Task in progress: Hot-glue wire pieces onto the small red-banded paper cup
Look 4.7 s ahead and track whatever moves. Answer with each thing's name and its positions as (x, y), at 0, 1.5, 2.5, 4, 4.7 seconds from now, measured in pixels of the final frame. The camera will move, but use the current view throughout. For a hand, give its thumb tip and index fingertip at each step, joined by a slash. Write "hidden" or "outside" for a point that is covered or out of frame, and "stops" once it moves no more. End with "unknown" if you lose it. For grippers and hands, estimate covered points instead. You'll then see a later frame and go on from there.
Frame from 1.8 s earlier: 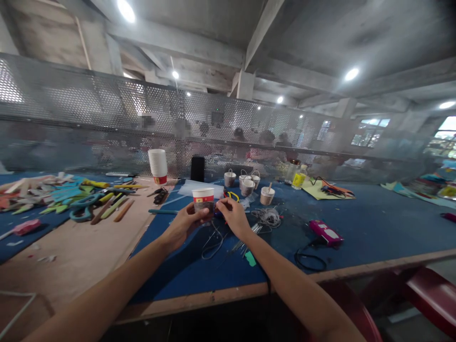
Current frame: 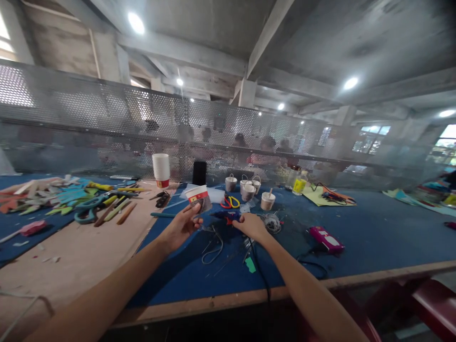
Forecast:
right hand: (234, 222)/(241, 228) (225, 219)/(228, 221) unknown

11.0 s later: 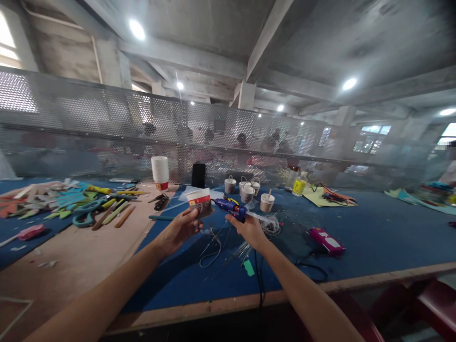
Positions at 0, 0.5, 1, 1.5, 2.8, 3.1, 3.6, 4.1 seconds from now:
small red-banded paper cup: (200, 202) (200, 203) (199, 203) (199, 203) (205, 208) stops
blue hot glue gun: (233, 209) (238, 203) (230, 213) (228, 221) (223, 221) stops
right hand: (226, 216)/(231, 223) (234, 209)/(237, 209) (230, 219)/(236, 223) (232, 220)/(238, 219) (221, 205)/(222, 207) (222, 206)/(221, 208) stops

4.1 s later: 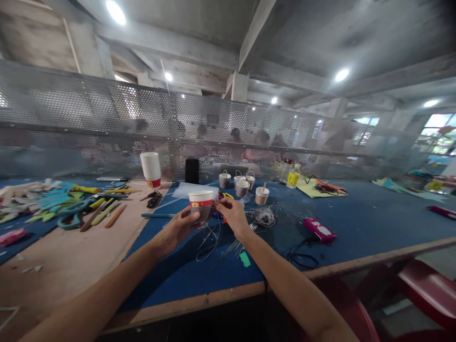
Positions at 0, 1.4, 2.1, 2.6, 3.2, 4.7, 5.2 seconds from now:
small red-banded paper cup: (202, 205) (204, 204) (203, 205) (203, 205) (204, 205) (192, 200) (194, 200)
left hand: (200, 212)/(207, 204) (202, 211)/(204, 206) (205, 215)/(204, 207) (204, 215)/(207, 208) (203, 214)/(209, 208) (194, 205)/(194, 203) (196, 207)/(196, 204)
right hand: (215, 203)/(216, 207) (216, 204)/(216, 208) (213, 206)/(214, 211) (213, 206)/(216, 211) (213, 206)/(217, 210) (211, 214)/(214, 212) (226, 221)/(235, 222)

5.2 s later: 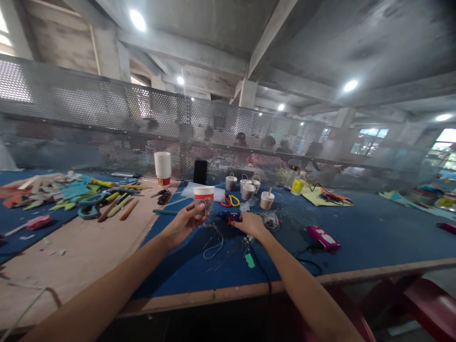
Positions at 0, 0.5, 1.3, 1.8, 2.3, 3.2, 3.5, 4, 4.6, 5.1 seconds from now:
blue hot glue gun: (232, 218) (242, 194) (237, 200) (232, 209) (229, 211) stops
right hand: (232, 223)/(239, 224) (243, 199)/(243, 201) (233, 209)/(229, 208) (228, 215)/(228, 214) (225, 219)/(227, 215) (226, 218)/(229, 214) (225, 219)/(230, 216) stops

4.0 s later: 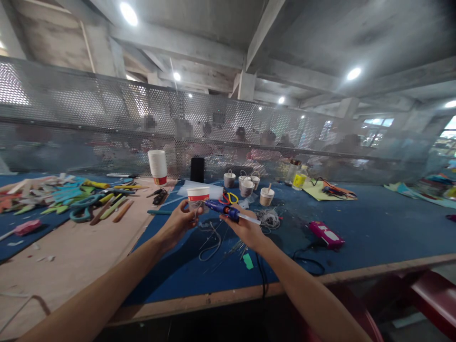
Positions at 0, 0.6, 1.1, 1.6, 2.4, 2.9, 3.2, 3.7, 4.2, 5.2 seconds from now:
left hand: (204, 210)/(198, 203) (203, 209)/(199, 203) (203, 210)/(199, 203) (203, 208)/(199, 202) (202, 207)/(199, 202) (200, 207)/(199, 202) (200, 207)/(199, 202) (199, 206)/(199, 203) stops

